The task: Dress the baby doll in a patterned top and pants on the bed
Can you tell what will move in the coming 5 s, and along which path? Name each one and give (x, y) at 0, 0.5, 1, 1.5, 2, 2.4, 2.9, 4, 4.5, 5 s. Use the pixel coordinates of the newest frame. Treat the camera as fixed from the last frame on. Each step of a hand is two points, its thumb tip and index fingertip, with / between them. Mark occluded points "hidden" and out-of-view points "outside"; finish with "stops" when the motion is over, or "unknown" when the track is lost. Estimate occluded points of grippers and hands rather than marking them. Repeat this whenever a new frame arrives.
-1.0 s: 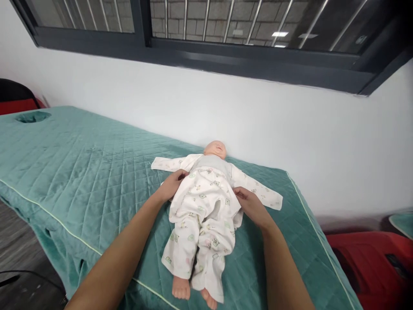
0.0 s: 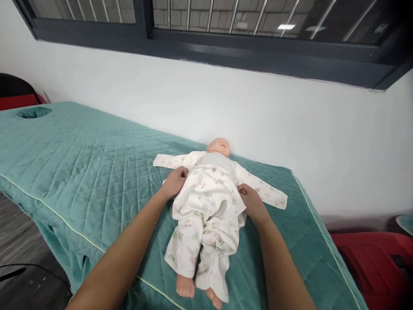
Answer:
left hand: (189, 178)/(188, 178) (195, 181)/(193, 178) (200, 180)/(203, 175) (204, 175)/(207, 171) (199, 177)/(203, 174) (194, 171)/(197, 167) (213, 171)/(214, 166) (203, 161)/(202, 165) (196, 161)/(194, 166) (196, 167)/(197, 168)
right hand: (234, 193)/(236, 195) (233, 192)/(233, 192) (231, 190)/(226, 185) (231, 185)/(226, 176) (234, 187)/(229, 181) (240, 176)/(241, 175) (227, 175)/(230, 174) (232, 170)/(233, 168) (235, 174)/(235, 178) (235, 185)/(232, 182)

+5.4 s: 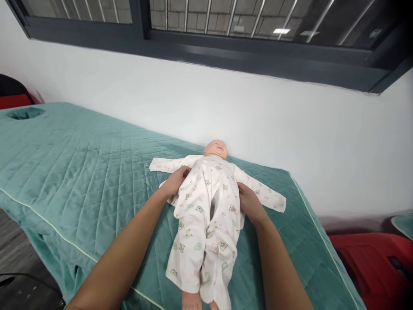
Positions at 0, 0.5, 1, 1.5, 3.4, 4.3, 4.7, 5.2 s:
left hand: (193, 179)/(196, 173) (199, 173)/(201, 177) (199, 171)/(202, 175) (203, 179)/(204, 178) (200, 176)/(202, 173) (201, 176)/(202, 177) (200, 176)/(204, 175) (204, 177)/(205, 174)
right hand: (232, 193)/(227, 182) (228, 188)/(226, 181) (230, 188)/(228, 178) (231, 192)/(227, 182) (232, 185)/(228, 182) (224, 192)/(224, 188) (225, 191)/(223, 185) (230, 189)/(227, 183)

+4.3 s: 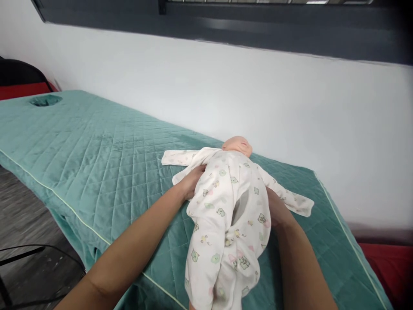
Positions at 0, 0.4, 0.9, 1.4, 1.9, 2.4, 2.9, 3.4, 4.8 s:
white patterned baby pants: (229, 222) (226, 223) (227, 223) (225, 222) (225, 221) (226, 216) (227, 211) (226, 212) (218, 229)
left hand: (220, 171)/(219, 172) (218, 171)/(222, 170) (222, 172)/(223, 170) (214, 164)/(219, 166) (210, 171)/(215, 166) (224, 151)/(225, 152) (232, 160)/(225, 163) (225, 151)/(220, 155) (187, 288)/(199, 279)
right hand: (245, 191)/(245, 186) (245, 189)/(242, 182) (250, 187)/(245, 180) (253, 185)/(249, 179) (257, 180)/(255, 179) (256, 161)/(254, 161) (245, 164)/(250, 173) (244, 157)/(247, 167) (220, 309)/(217, 289)

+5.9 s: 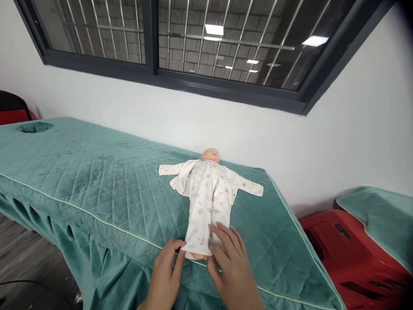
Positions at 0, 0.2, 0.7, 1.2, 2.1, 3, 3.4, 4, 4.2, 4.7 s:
left hand: (183, 249)/(188, 246) (184, 254)/(188, 243) (196, 255)/(201, 245) (190, 250)/(191, 244) (208, 255)/(217, 252) (197, 253)/(203, 257) (197, 260)/(203, 262) (187, 201)/(193, 195) (194, 203)/(200, 200) (199, 192)/(203, 188)
right hand: (215, 252)/(207, 252) (212, 255)/(203, 252) (225, 264)/(223, 241) (223, 251)/(221, 245) (232, 265)/(226, 257) (214, 262)/(208, 245) (208, 256)/(200, 251) (233, 216)/(230, 203) (225, 207)/(222, 194) (222, 203)/(217, 196)

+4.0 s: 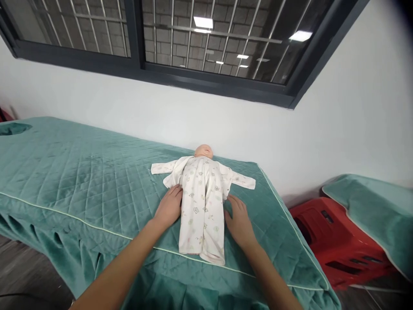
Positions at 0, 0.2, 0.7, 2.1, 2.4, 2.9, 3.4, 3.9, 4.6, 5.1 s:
left hand: (182, 199)/(187, 192) (189, 200)/(194, 197) (194, 189)/(197, 185) (184, 195)/(188, 197) (183, 196)/(185, 200) (173, 186)/(167, 180) (167, 181)/(164, 183) (159, 180)/(157, 183) (161, 180)/(160, 183) (163, 180)/(161, 183)
right hand: (227, 210)/(224, 198) (219, 202)/(216, 190) (216, 198)/(211, 192) (219, 201)/(216, 199) (220, 203)/(217, 201) (237, 198)/(233, 198) (252, 200)/(252, 205) (234, 196)/(233, 198) (252, 199)/(254, 191) (213, 190)/(205, 179)

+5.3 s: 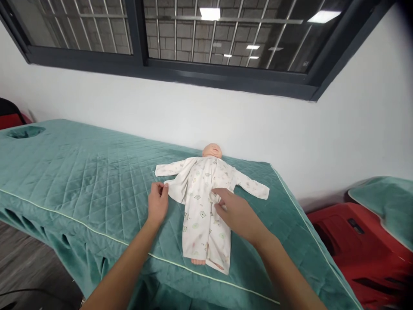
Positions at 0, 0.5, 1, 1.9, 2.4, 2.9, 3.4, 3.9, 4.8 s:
left hand: (167, 183)/(165, 186) (214, 199)/(216, 197) (201, 198)/(205, 189) (211, 155)/(213, 157) (213, 157)/(215, 160) (214, 156)/(215, 157) (214, 158)/(214, 157) (214, 156)/(215, 155) (211, 159)/(216, 157)
right hand: (221, 204)/(211, 193) (222, 175)/(218, 175) (210, 154)/(209, 151) (217, 158)/(221, 162) (220, 159)/(219, 162) (217, 157)/(216, 159) (216, 157)/(215, 158) (213, 161)/(215, 160) (213, 162)/(215, 158)

